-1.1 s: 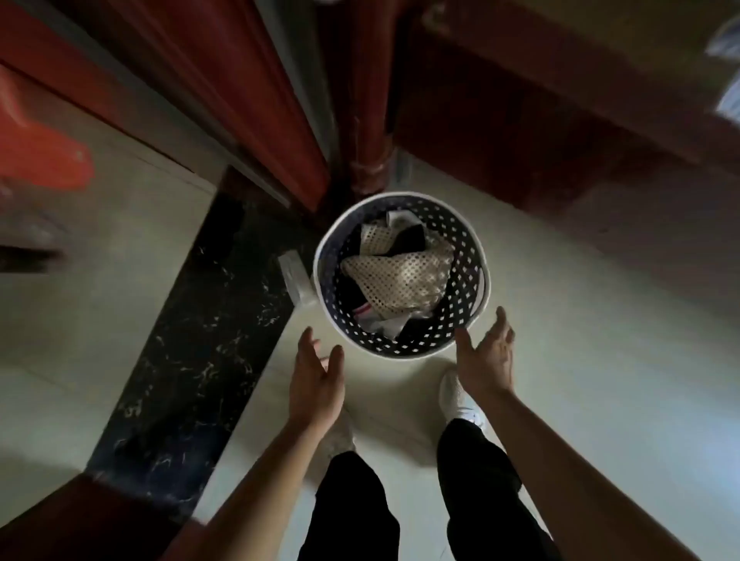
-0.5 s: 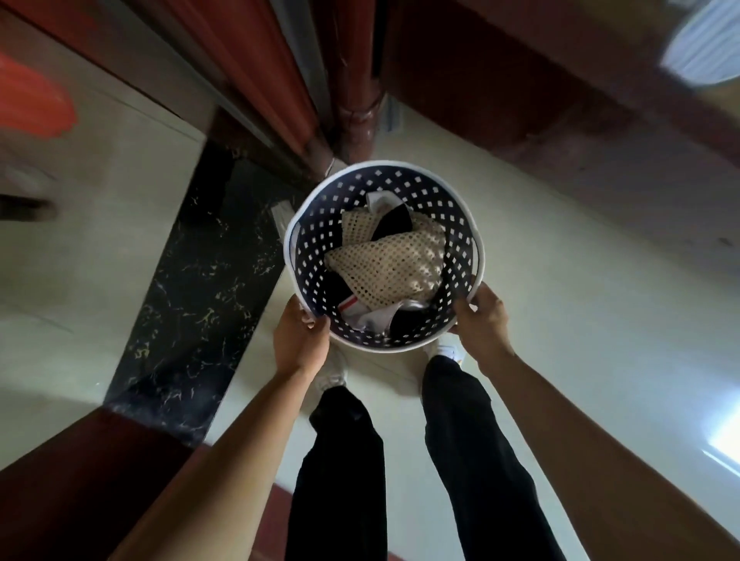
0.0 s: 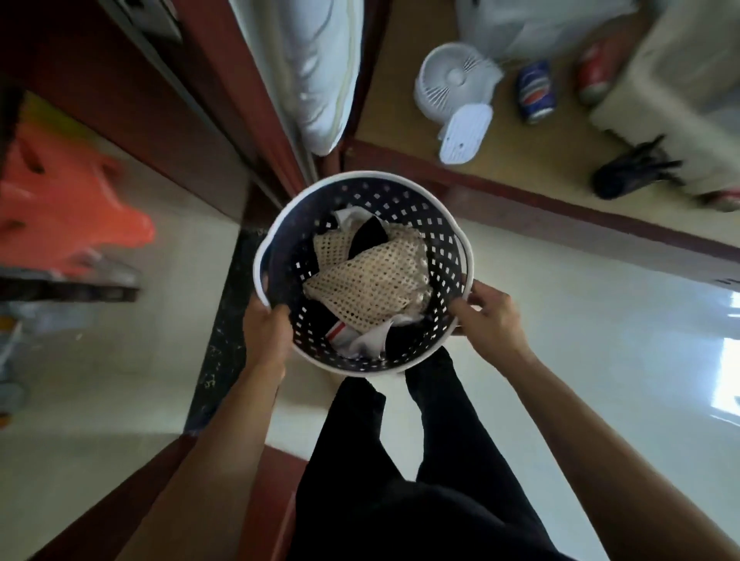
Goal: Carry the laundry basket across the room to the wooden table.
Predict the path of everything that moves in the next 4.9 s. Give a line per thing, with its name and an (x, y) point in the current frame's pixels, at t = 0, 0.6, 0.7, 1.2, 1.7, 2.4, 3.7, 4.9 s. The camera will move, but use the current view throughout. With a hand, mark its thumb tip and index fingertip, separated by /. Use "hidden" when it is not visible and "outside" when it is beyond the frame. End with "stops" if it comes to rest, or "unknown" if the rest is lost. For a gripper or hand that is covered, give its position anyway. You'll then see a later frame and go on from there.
perforated laundry basket with clothes: (364, 274) outside outside outside outside outside outside outside
left hand: (289, 312)/(281, 280) outside outside outside outside outside outside outside
right hand: (454, 299)/(444, 299) outside outside outside outside outside outside outside

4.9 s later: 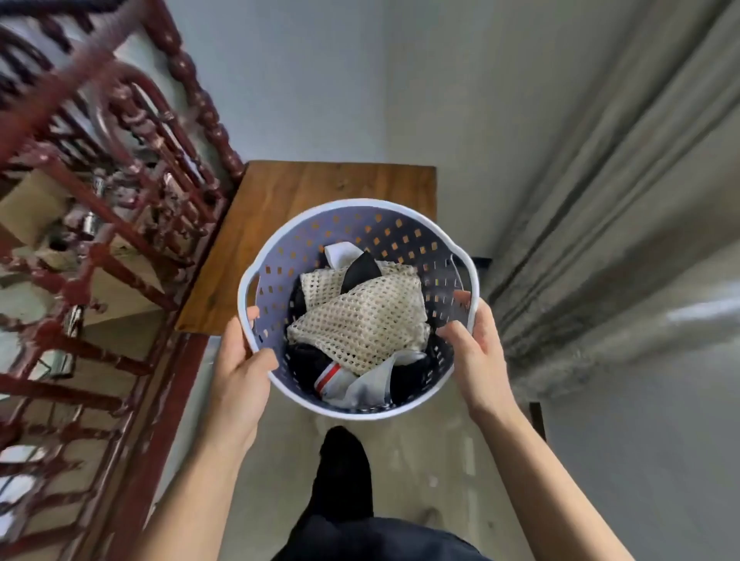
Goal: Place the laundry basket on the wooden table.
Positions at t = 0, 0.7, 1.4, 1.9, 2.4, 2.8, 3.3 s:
perforated laundry basket with clothes: (358, 309) (324, 193) (323, 179) (307, 158) (270, 135) (259, 132) (256, 127)
left hand: (270, 351)/(267, 308) (272, 221)/(273, 190) (301, 226)/(265, 203) (277, 198)/(252, 177) (247, 173)/(219, 157) (234, 167)/(209, 152) (252, 167)/(229, 156)
right hand: (443, 330)/(442, 299) (380, 222)/(382, 204) (364, 202)/(386, 180) (346, 185)/(363, 165) (305, 150)/(321, 130) (298, 156)/(301, 133) (290, 159)/(308, 139)

